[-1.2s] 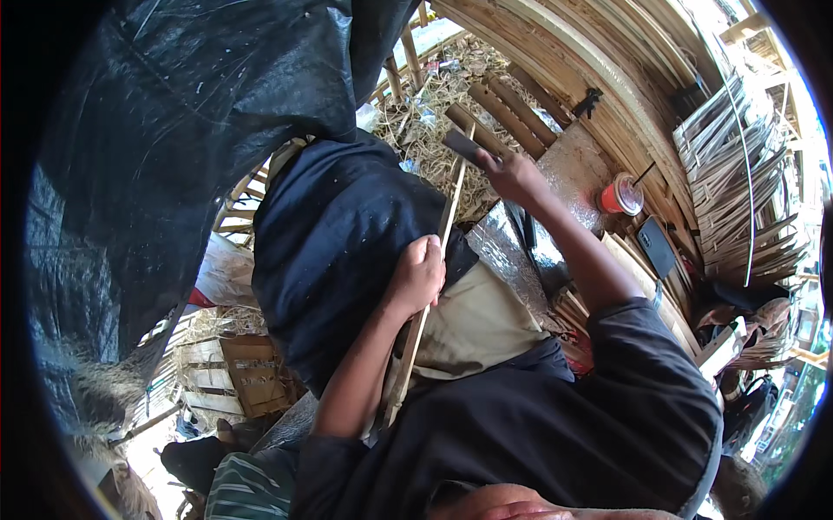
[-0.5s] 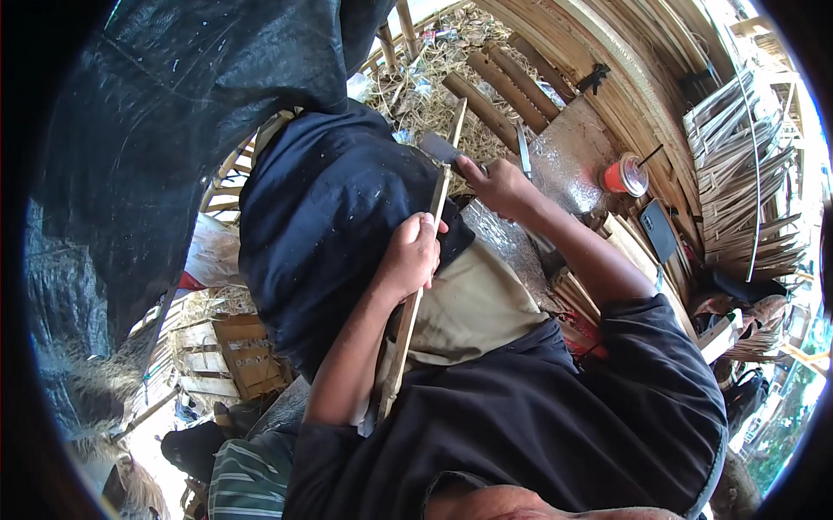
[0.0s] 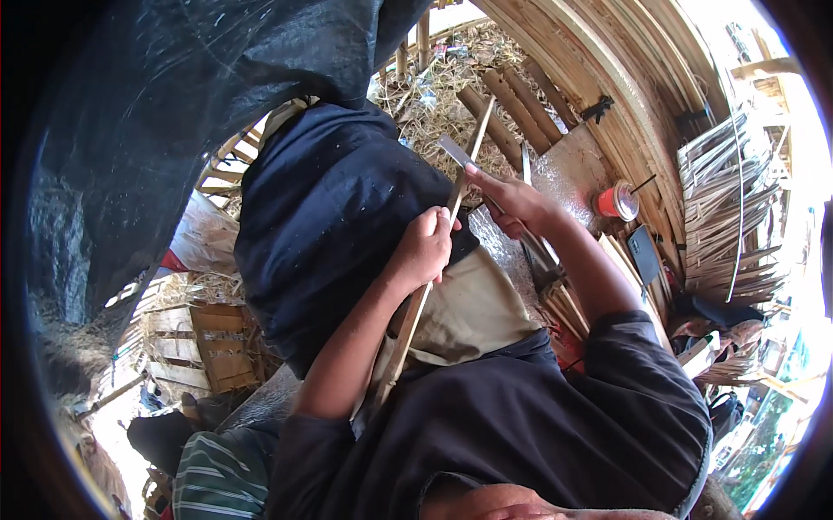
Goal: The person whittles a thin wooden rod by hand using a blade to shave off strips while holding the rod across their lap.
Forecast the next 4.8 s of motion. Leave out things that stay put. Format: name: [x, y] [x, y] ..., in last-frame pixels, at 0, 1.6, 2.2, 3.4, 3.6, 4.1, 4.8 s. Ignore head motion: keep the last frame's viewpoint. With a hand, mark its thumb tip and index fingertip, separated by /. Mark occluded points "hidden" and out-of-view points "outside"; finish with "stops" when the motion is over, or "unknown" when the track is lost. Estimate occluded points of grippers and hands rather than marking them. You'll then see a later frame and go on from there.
thin bamboo rod: [440, 243] [438, 240] [432, 242] [443, 226] [437, 228] [439, 226] [435, 216]
broad-bladed knife with metal handle: [484, 185] [524, 97] [502, 161] [485, 197] [481, 191] [495, 135] [539, 116]
left hand: [447, 210]/[454, 231] [445, 199]/[457, 221] [443, 198]/[454, 223] [444, 204]/[450, 230] [442, 204]/[444, 228] [437, 200]/[446, 228] [432, 198]/[438, 225]
right hand: [471, 172]/[502, 215] [505, 103]/[526, 100] [481, 170]/[495, 180] [480, 195]/[490, 193] [481, 196]/[485, 191] [494, 142]/[501, 143] [530, 131]/[540, 136]

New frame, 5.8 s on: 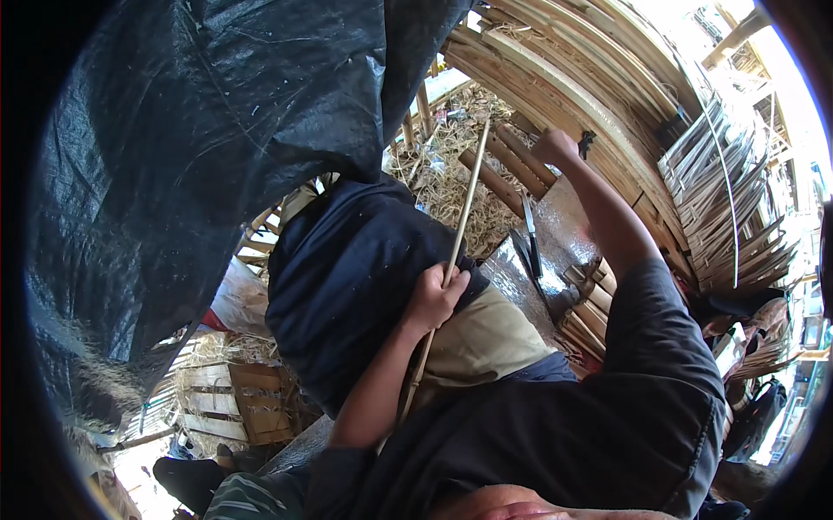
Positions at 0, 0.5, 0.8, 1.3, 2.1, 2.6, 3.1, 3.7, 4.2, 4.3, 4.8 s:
thin bamboo rod: [449, 273] [442, 273] [440, 281] [444, 278] [439, 275] [448, 273] [449, 276] [433, 289] [433, 253] [434, 250] [403, 245]
broad-bladed knife with metal handle: [541, 135] [497, 141] [489, 144] [472, 185] [479, 204] [494, 186] [500, 190] [478, 226] [509, 271] [503, 275] [504, 282]
left hand: [464, 271]/[456, 283] [440, 253]/[450, 278] [442, 260]/[447, 285] [449, 259]/[452, 284] [441, 259]/[447, 284] [448, 264]/[452, 289] [450, 264]/[455, 288] [436, 258]/[446, 278] [423, 252]/[435, 275] [421, 254]/[434, 277] [389, 261]/[405, 278]
right hand: [537, 148]/[545, 146] [485, 140]/[505, 152] [473, 144]/[496, 160] [469, 173]/[487, 168] [471, 190]/[501, 213] [480, 188]/[508, 213] [479, 197]/[511, 223] [466, 226]/[489, 250] [496, 267]/[507, 265] [495, 277]/[506, 274] [456, 218]/[450, 229]

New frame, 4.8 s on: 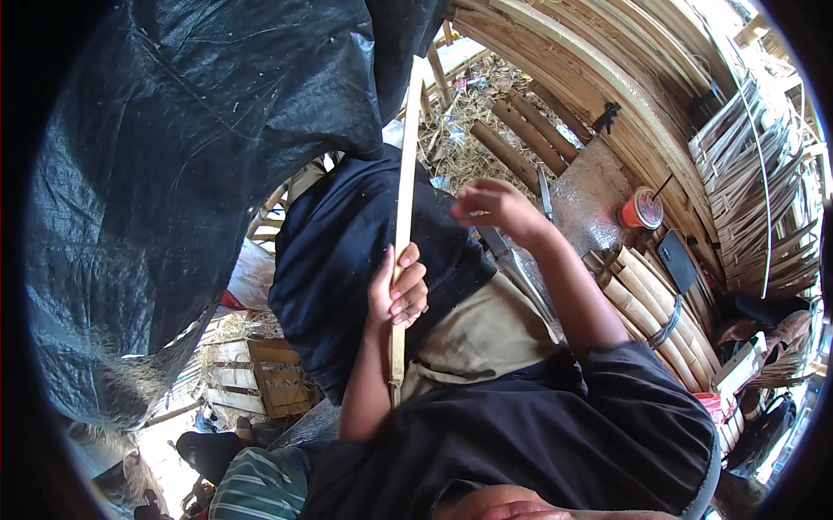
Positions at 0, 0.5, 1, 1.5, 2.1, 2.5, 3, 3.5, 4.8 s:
thin bamboo rod: [404, 227] [376, 232] [367, 222] [393, 236] [379, 230] [363, 226] [388, 249] [402, 249] [433, 290]
broad-bladed knife with metal handle: [510, 265] [510, 265] [510, 265] [510, 265] [510, 265] [510, 265] [510, 265] [514, 261] [522, 139]
left hand: [389, 244]/[404, 263] [365, 243]/[378, 261] [349, 242]/[364, 261] [376, 239]/[396, 265] [364, 238]/[380, 261] [351, 241]/[367, 260] [380, 229]/[396, 247] [393, 234]/[408, 251] [449, 249]/[462, 271]
right hand: [464, 197]/[459, 207] [433, 202]/[421, 242] [446, 203]/[442, 229] [388, 113]/[385, 127] [326, 170]/[337, 169] [346, 163]/[355, 167] [468, 204]/[458, 236] [513, 266]/[520, 263] [498, 147]/[508, 151]

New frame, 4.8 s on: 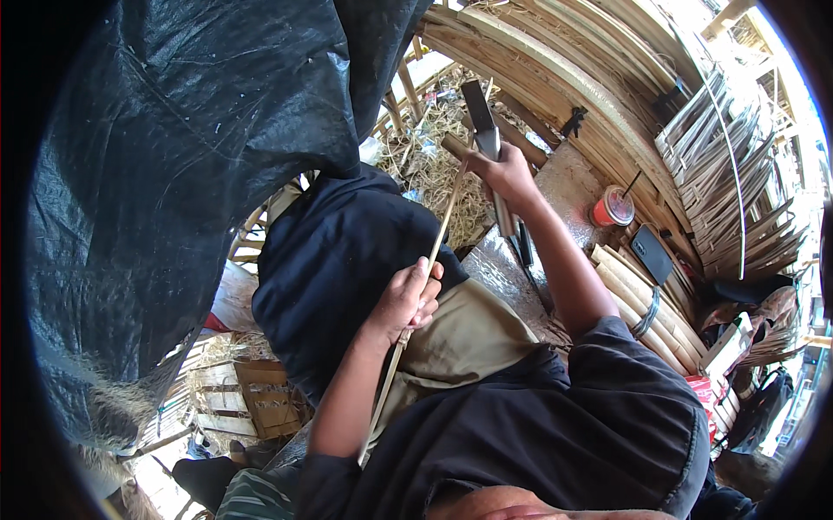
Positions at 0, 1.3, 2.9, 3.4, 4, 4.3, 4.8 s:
thin bamboo rod: [414, 299] [428, 277] [430, 272] [426, 272] [447, 268] [439, 260] [441, 259]
broad-bladed knife with metal handle: [491, 149] [488, 191] [469, 163] [483, 172] [505, 150] [494, 159] [489, 171]
left hand: [426, 259]/[441, 279] [431, 265]/[439, 285] [431, 267]/[436, 289] [424, 265]/[432, 286] [449, 258]/[452, 277] [439, 246]/[446, 265] [443, 249]/[449, 269]
right hand: [469, 158]/[478, 162] [487, 197]/[489, 198] [461, 147]/[490, 156] [464, 164]/[496, 178] [480, 163]/[499, 165] [478, 164]/[506, 174] [480, 162]/[507, 181]

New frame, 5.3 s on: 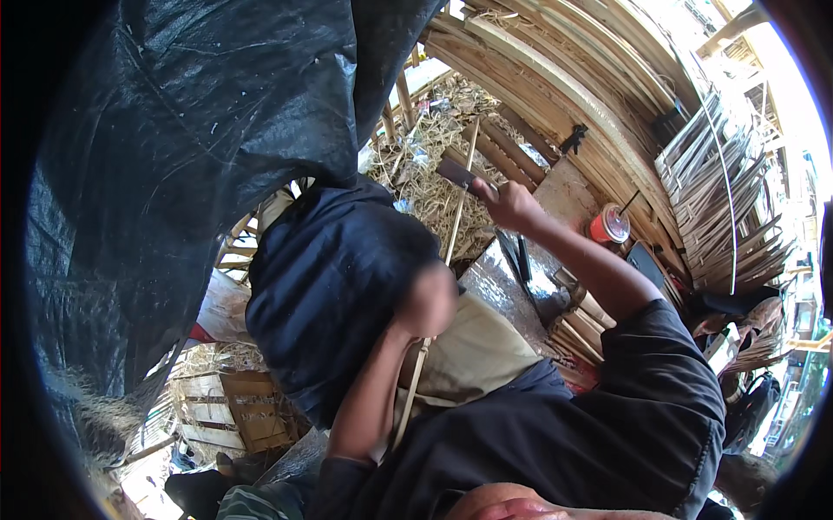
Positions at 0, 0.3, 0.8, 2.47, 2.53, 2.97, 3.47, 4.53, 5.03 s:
thin bamboo rod: [441, 281] [441, 279] [443, 283] hidden [411, 271] [403, 276] [409, 273] [417, 268] [418, 267]
broad-bladed knife with metal handle: [489, 192] [488, 184] [485, 194] [491, 275] [488, 277] [480, 279] stops
dark smartphone: [644, 265] [644, 265] [644, 265] [644, 265] [644, 265] [644, 265] [644, 265] [658, 242] [639, 240]
right hand: [481, 175]/[507, 206] [479, 169]/[502, 197] [482, 176]/[503, 202] [488, 276]/[496, 271] [488, 284]/[498, 278] [442, 376]/[459, 361] [513, 229]/[509, 199] [659, 241]/[654, 221] [667, 242]/[610, 208]

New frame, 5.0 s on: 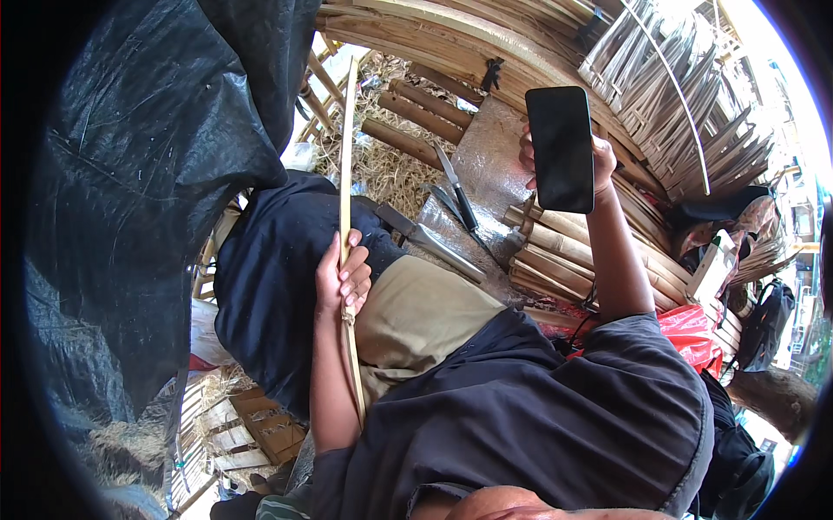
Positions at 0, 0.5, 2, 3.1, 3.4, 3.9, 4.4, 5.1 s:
thin bamboo rod: [345, 240] [345, 241] [342, 250] [372, 251] [370, 252] [374, 248] [370, 245] [348, 256]
broad-bladed knife with metal handle: [426, 238] [426, 238] [426, 238] [407, 192] [401, 195] [402, 183] [377, 150] [355, 141]
dark smartphone: [561, 149] [560, 148] [599, 186] [599, 186] [599, 186] hidden hidden hidden
left hand: [337, 233]/[352, 241] [336, 232]/[351, 242] [335, 231]/[349, 242] [367, 227]/[378, 241] [385, 231]/[383, 242] [383, 231]/[378, 243] [368, 224]/[379, 239] [340, 229]/[359, 243]
right hand: [600, 144]/[525, 127] [602, 140]/[524, 125] [502, 191]/[501, 176] [423, 197]/[431, 188] [418, 199]/[417, 193] [418, 185]/[421, 178] [380, 155]/[400, 171] [374, 165]/[376, 149]

